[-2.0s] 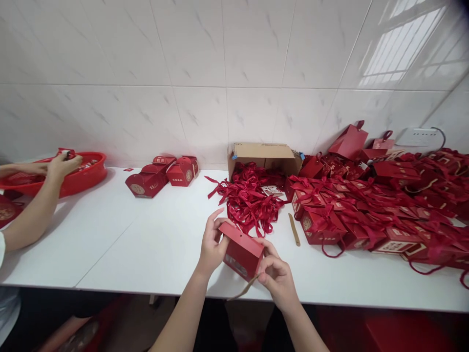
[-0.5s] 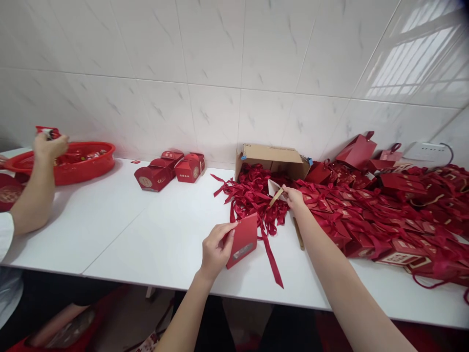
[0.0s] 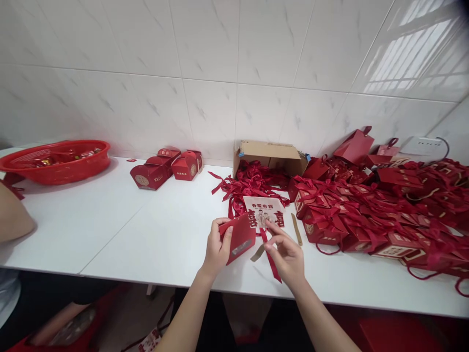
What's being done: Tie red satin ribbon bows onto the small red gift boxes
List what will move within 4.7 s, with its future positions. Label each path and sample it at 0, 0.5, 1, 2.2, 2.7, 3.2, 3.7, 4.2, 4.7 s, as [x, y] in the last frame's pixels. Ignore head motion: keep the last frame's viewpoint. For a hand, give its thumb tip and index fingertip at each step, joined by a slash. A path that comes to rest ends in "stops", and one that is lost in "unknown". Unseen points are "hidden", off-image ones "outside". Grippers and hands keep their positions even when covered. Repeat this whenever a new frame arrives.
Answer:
red gift box with window: [238, 238] [239, 237] [237, 244] [246, 245] [247, 247] [245, 249] [247, 252] [248, 251] [253, 252]
white printed card: [264, 212] [266, 200] [246, 222] [246, 236] [246, 238] [247, 242] [249, 247] [248, 255] [259, 258]
gold handle strap: [259, 252] [247, 243] [242, 264] [245, 246] [243, 250] [244, 249] [228, 248] [220, 246] [238, 266]
left hand: [230, 228]/[230, 223] [230, 226]/[230, 222] [225, 227]/[229, 224] [238, 231]/[239, 228] [240, 240]/[245, 235] [247, 247]/[234, 231] [218, 255]/[220, 256] [216, 248]/[222, 241] [243, 264]/[248, 255]
right hand: [267, 243]/[267, 246] [263, 229]/[263, 233] [255, 248]/[256, 252] [253, 234]/[253, 236] [250, 235]/[250, 238] [251, 235]/[259, 233] [255, 239]/[265, 240] [253, 265]/[263, 259] [252, 267]/[262, 259]

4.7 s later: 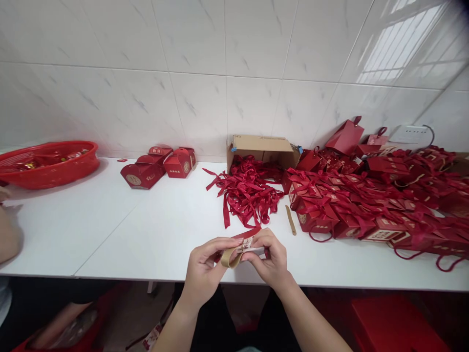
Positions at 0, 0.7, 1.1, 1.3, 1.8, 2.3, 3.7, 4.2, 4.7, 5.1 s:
red gift box with window: [245, 243] [240, 244] [241, 243] [241, 243] [240, 241] [243, 243] [263, 239] outside [453, 188] [453, 185]
white printed card: [249, 247] [246, 245] [247, 245] [247, 244] [246, 243] [246, 244] [264, 233] outside [455, 186] [454, 183]
gold handle strap: [231, 257] [232, 260] [233, 262] [233, 262] [233, 263] [237, 249] [266, 220] outside outside [459, 173]
left hand: [236, 255]/[240, 246] [233, 259]/[239, 254] [236, 257]/[243, 255] [237, 257]/[244, 255] [237, 258]/[243, 256] [238, 253]/[245, 245] [240, 259]/[229, 230] stops
right hand: [244, 257]/[254, 250] [243, 253]/[256, 249] [243, 254]/[256, 252] [244, 254]/[257, 253] [243, 255]/[252, 252] [248, 249]/[259, 248] [266, 234]/[264, 231] outside outside [281, 233]/[285, 211]

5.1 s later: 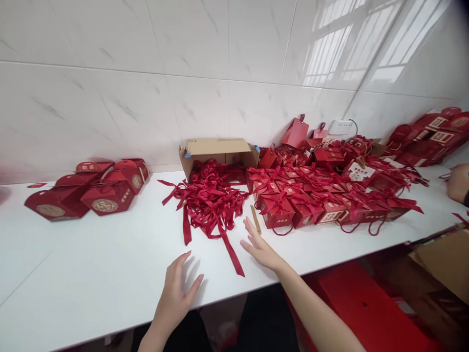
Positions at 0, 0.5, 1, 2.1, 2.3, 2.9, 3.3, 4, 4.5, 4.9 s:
gold handle strap: [256, 219] [262, 216] [276, 217] hidden hidden hidden [279, 221] stops
red gift box with bow and round gold emblem: [278, 212] [287, 211] [304, 208] [306, 220] stops
red gift box with bow and square label: [267, 196] [267, 196] [267, 196] [289, 195] stops
small red gift box with bow: [257, 180] [257, 180] [257, 180] [261, 180] [269, 179] [272, 181] stops
left hand: [198, 274]/[191, 254] [195, 277]/[189, 256] [194, 275]/[189, 256] [192, 277]/[189, 257] [193, 277]/[190, 257] [192, 279]/[188, 259] [192, 279]/[189, 258] [197, 279]/[200, 266] [211, 267]/[213, 244] [237, 196]/[232, 177]
right hand: [242, 242]/[246, 217] [267, 221]/[272, 210] [285, 213]/[289, 207] [245, 173]/[245, 171] [250, 170]/[251, 168] unknown

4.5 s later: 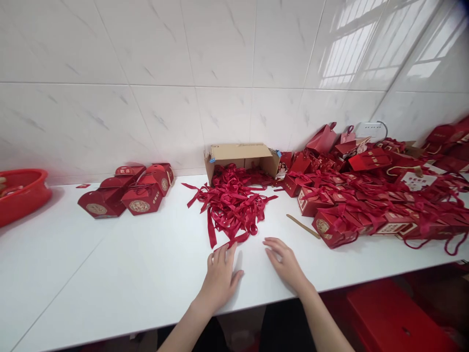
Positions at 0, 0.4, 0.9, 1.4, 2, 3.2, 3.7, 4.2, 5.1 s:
pile of red satin ribbons: [232, 203] [232, 196] [213, 198] [199, 211] [195, 208] stops
small red gift box with cord handle: [142, 198] [142, 198] [142, 198] [142, 198] [142, 198] [142, 198] [138, 199] [200, 247] [223, 270]
left hand: [238, 269]/[239, 247] [259, 199]/[253, 180] [209, 187]/[210, 182] [201, 203]/[197, 190] [186, 229]/[189, 232] [154, 227]/[155, 232] [155, 200]/[122, 196] [191, 273]/[178, 228] [202, 234]/[202, 234]
right hand: [268, 250]/[262, 246] [298, 252]/[296, 246] [301, 251]/[305, 242] [302, 254]/[305, 244] [300, 256]/[300, 249] unknown

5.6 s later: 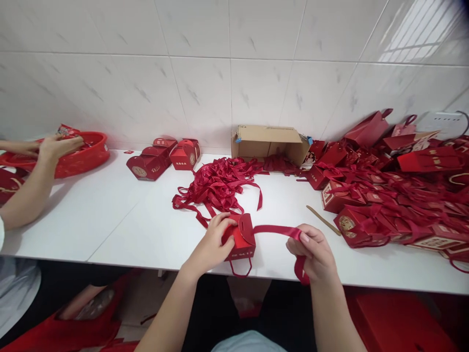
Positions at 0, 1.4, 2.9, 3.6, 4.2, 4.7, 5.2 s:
single red satin ribbon: [295, 235] [284, 242] [270, 247] [268, 246] [241, 225] stops
left hand: [232, 236]/[239, 227] [238, 227]/[243, 227] [220, 235]/[218, 230] [220, 229]/[222, 230] [185, 229]/[182, 228] [219, 224]/[213, 239] [212, 241]/[211, 240]
right hand: [299, 233]/[297, 244] [282, 239]/[280, 248] [233, 225]/[226, 225] [228, 226]/[222, 225] [259, 228]/[257, 220] [268, 219]/[272, 237] [272, 227]/[271, 229]

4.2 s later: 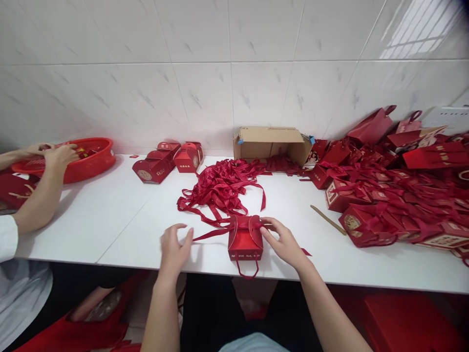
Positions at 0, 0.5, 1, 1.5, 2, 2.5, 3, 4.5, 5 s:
single red satin ribbon: [245, 226] [247, 227] [247, 229] [251, 221] [250, 220] [248, 226] [244, 223] [245, 207] [247, 201]
small red gift box with cord handle: [245, 239] [245, 238] [245, 238] [246, 229] [247, 231] [251, 239] stops
left hand: [191, 231]/[187, 229] [224, 225]/[218, 240] [217, 242]/[216, 241] [214, 233]/[216, 219] [230, 235]/[231, 229] [201, 227]/[209, 221] [166, 213]/[167, 207] [243, 202]/[243, 187] [243, 197]/[247, 182]
right hand: [263, 228]/[261, 221] [272, 220]/[277, 237] [276, 228]/[276, 230] [275, 233]/[272, 224] [271, 233]/[271, 229] [291, 230]/[289, 228] [313, 213]/[313, 212] [260, 206]/[246, 212] [267, 202]/[250, 202]

